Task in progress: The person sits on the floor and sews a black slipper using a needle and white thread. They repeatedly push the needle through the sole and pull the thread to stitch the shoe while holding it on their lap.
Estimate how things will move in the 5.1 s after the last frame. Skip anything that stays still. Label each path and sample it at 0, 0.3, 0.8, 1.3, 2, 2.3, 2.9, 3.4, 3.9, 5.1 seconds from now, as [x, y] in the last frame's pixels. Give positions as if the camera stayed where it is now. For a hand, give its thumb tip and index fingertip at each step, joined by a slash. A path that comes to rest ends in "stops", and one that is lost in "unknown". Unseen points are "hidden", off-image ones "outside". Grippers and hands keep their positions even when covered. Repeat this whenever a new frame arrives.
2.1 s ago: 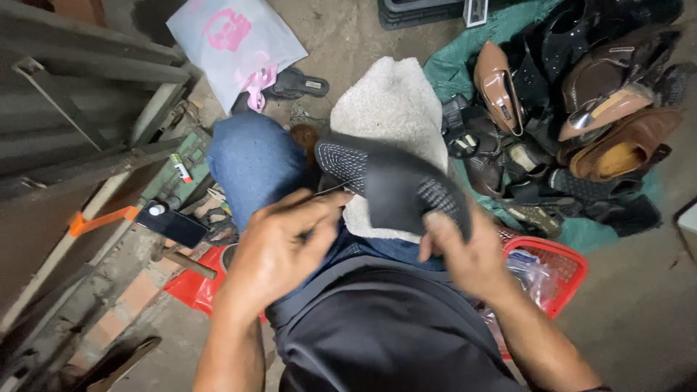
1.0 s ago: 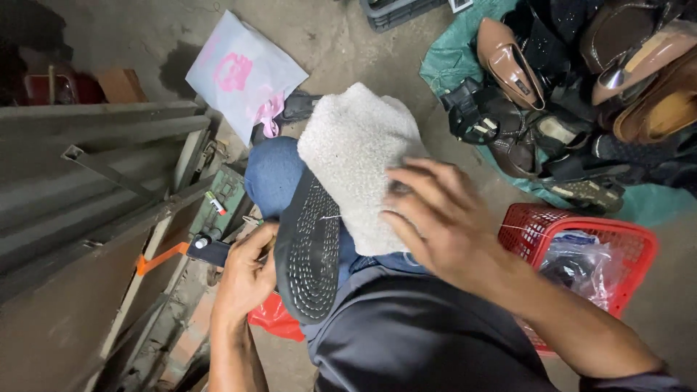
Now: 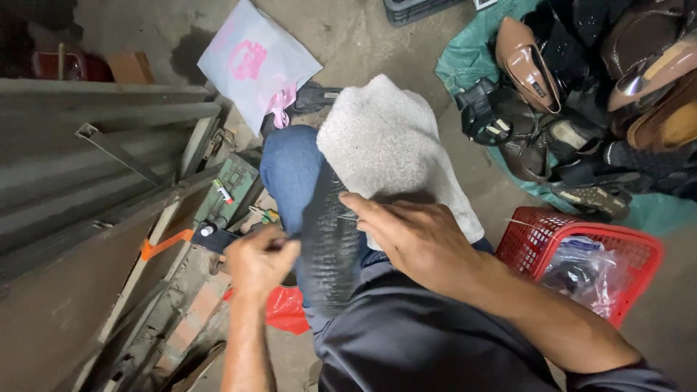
black slipper with white stitching: [330, 237] [333, 235] [383, 199] [417, 170] [413, 173] [386, 170] [389, 172] [391, 185] [396, 171] [407, 170]
sewing awl needle: [281, 242] [264, 256] [324, 225] [345, 240] [304, 281] [138, 371] [335, 220] [315, 247] [336, 239] [362, 214]
white thread: [348, 217] [294, 235] [341, 210] [323, 220] [310, 221] [265, 265] [336, 197] [497, 162] [271, 251] [271, 251]
left hand: [296, 239]/[282, 248] [289, 256]/[269, 270] [369, 227]/[328, 212] [358, 227]/[359, 227] [337, 292]/[322, 293] [137, 369]/[141, 361] [333, 218]/[339, 205] [330, 235]/[339, 225] [345, 231]/[348, 214] [367, 231]/[375, 197]
right hand: [367, 224]/[340, 195] [370, 238]/[355, 246] [401, 264]/[410, 177] [471, 171]/[466, 181] [468, 188]/[467, 204] [430, 191]/[436, 191] [425, 192]/[445, 209] [646, 87]/[631, 132] [447, 168]/[447, 197] [466, 173]/[461, 191]

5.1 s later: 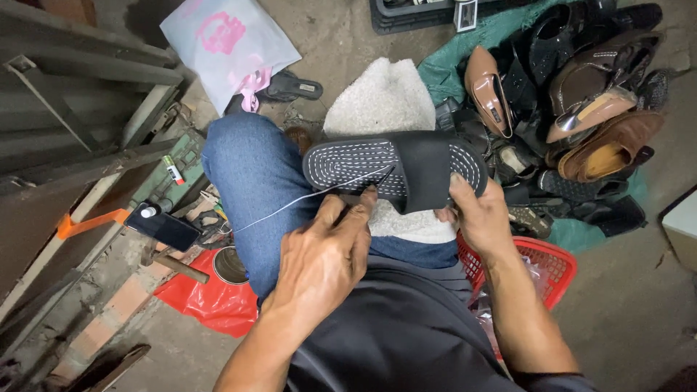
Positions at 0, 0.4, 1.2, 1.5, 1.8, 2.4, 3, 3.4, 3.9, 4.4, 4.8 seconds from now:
black slipper with white stitching: [395, 170] [360, 196] [320, 218] [307, 218] [315, 219] [324, 219] [317, 223] [336, 222] [388, 178] stops
sewing awl needle: [354, 207] [316, 207] [270, 225] [262, 223] [266, 225] [281, 221] [231, 244] [279, 244] [297, 240] [372, 211] [359, 199]
white thread: [305, 198] [321, 208] [353, 227] [335, 192] [333, 198] [338, 194] [328, 215] [299, 215] [329, 205] [309, 216] [309, 214]
left hand: [357, 225]/[370, 191] [308, 213]/[323, 218] [289, 219]/[299, 206] [275, 230]/[284, 219] [287, 226]/[290, 219] [307, 213]/[292, 226] [252, 245]/[228, 258] [318, 243]/[291, 231] [316, 229]/[315, 234] [365, 188]/[366, 190] [367, 206]/[357, 189]
right hand: [452, 179]/[445, 196] [382, 229]/[391, 206] [361, 300]/[370, 236] [429, 167]/[428, 148] [352, 199]/[332, 172] [354, 204]/[339, 196] [356, 227]/[342, 223] [405, 288]/[385, 273] [442, 178]/[438, 199] [449, 179]/[443, 209] [442, 182]/[441, 209]

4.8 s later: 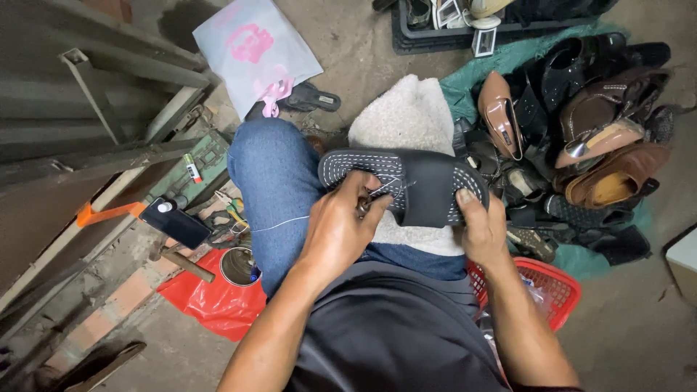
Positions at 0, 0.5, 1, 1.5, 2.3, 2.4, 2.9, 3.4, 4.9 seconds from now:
black slipper with white stitching: [403, 185] [404, 185] [405, 182] [408, 182] [405, 183] [408, 184] [405, 180] [407, 181] [358, 193]
sewing awl needle: [376, 198] [346, 215] [192, 253] [365, 223] [365, 225] [366, 230] [386, 217] [378, 208] [297, 224]
white thread: [327, 209] [283, 222] [321, 220] [331, 219] [378, 199] [388, 195] [378, 185] [332, 220] hidden
left hand: [383, 205]/[375, 189] [369, 218]/[367, 214] [230, 237]/[221, 225] [381, 210]/[382, 202] [375, 215]/[377, 205] [387, 219]/[389, 224] [382, 197]/[382, 194] [394, 200]/[391, 198] [311, 213]/[327, 203]
right hand: [456, 189]/[452, 215] [458, 188]/[456, 212] [468, 193]/[454, 201] [470, 193]/[455, 201] [459, 187]/[454, 211] [462, 185]/[456, 211] [460, 186]/[454, 209] [461, 187]/[454, 211] [358, 264]/[388, 224]

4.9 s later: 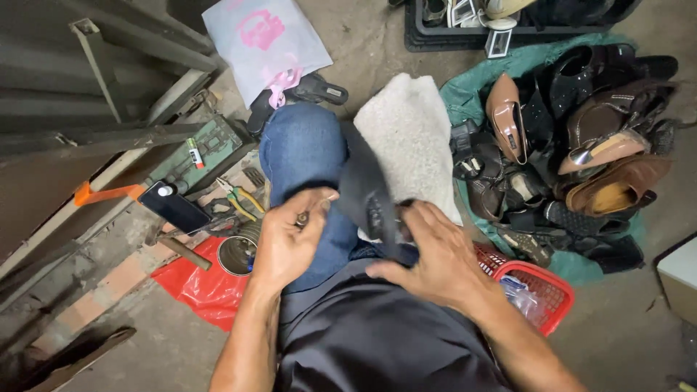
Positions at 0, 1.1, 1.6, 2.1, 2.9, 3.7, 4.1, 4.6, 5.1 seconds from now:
black slipper with white stitching: [368, 191] [418, 178] [415, 180] [408, 184] [377, 204] [338, 215] [351, 216] [342, 214] [365, 207]
sewing awl needle: [305, 218] [392, 199] [392, 201] [357, 202] [340, 201] [302, 209] [308, 213] [246, 222] [309, 222]
white thread: hidden [362, 181] [362, 181] [362, 181] [362, 181] [413, 217] [395, 211] [348, 217] [327, 204]
left hand: [320, 209]/[337, 199] [378, 228]/[394, 199] [387, 222]/[404, 189] [365, 212]/[375, 205] [346, 208]/[352, 196] [320, 209]/[322, 218] [329, 216]/[313, 218] [266, 229]/[243, 239] [344, 228]/[312, 224]
right hand: [365, 262]/[396, 223] [480, 188]/[475, 195] [476, 191]/[472, 197] [444, 220]/[443, 210] [391, 259]/[407, 210] [405, 243]/[389, 250] [384, 224]/[373, 189] [376, 233]/[363, 230] [342, 292]/[373, 198]

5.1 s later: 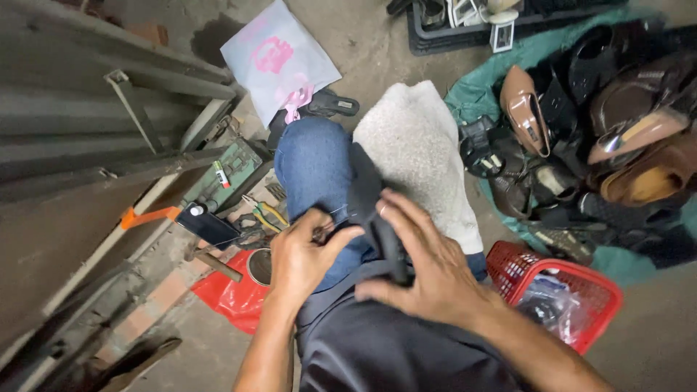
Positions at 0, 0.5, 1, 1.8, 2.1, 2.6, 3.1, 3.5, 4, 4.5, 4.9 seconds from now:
black slipper with white stitching: [376, 212] [418, 188] [418, 191] [415, 189] [420, 191] [428, 191] [391, 190] [393, 200] [347, 209] [337, 205] [349, 203]
sewing awl needle: [325, 231] [326, 235] [390, 227] [360, 217] [175, 292] [192, 278] [311, 241] [312, 247] [291, 212] [295, 256] [299, 252]
white thread: [339, 211] [358, 201] [357, 204] [298, 230] [312, 244] [337, 225] [354, 205] [552, 196] [339, 212] stops
left hand: [359, 234]/[328, 233] [350, 222]/[346, 223] [405, 226]/[399, 237] [380, 214]/[381, 221] [203, 285]/[202, 303] [197, 258]/[202, 253] [331, 226]/[347, 215] [330, 242]/[343, 222] [284, 248]/[283, 220] [300, 279]/[299, 245] [303, 271]/[303, 239]
right hand: [358, 296]/[383, 203] [482, 188]/[474, 215] [481, 188]/[477, 218] [481, 191]/[487, 233] [484, 200]/[487, 230] [493, 196]/[494, 227] [416, 211]/[432, 220] outside/[660, 201] [357, 276]/[371, 187] [348, 272]/[343, 198] [351, 238]/[366, 190]

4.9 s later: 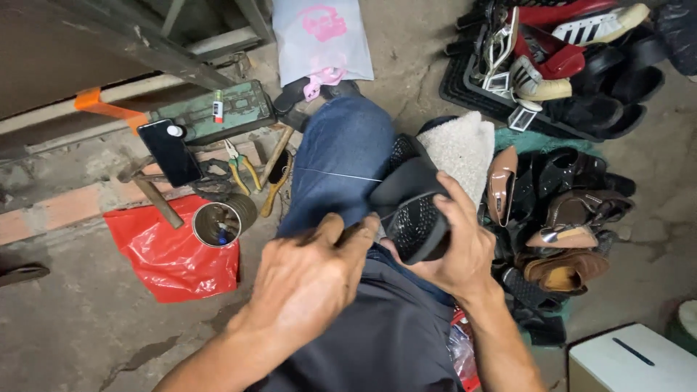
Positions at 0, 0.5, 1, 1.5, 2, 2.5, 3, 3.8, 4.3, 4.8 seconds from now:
black slipper with white stitching: [409, 201] [417, 192] [472, 213] [460, 223] [459, 220] [458, 214] [462, 213] [438, 221] [428, 217] [366, 201]
sewing awl needle: [357, 226] [379, 224] [428, 235] [453, 231] [462, 233] [461, 233] [458, 232] [386, 209] [391, 206] [329, 187]
left hand: [354, 246]/[366, 215] [370, 241]/[379, 207] [404, 253]/[413, 228] [441, 255]/[466, 227] [451, 251]/[481, 222] [454, 249]/[478, 221] [453, 252]/[476, 224] [382, 220]/[398, 211] [395, 219]/[402, 205] [343, 190]/[353, 191]
right hand: [388, 235]/[441, 197] [388, 220]/[454, 190] [542, 257]/[537, 196] [519, 243]/[511, 246] [516, 241]/[505, 239] [513, 233]/[504, 230] [513, 230]/[501, 224] [434, 266]/[459, 234] [422, 265]/[451, 231] [467, 230]/[483, 204]

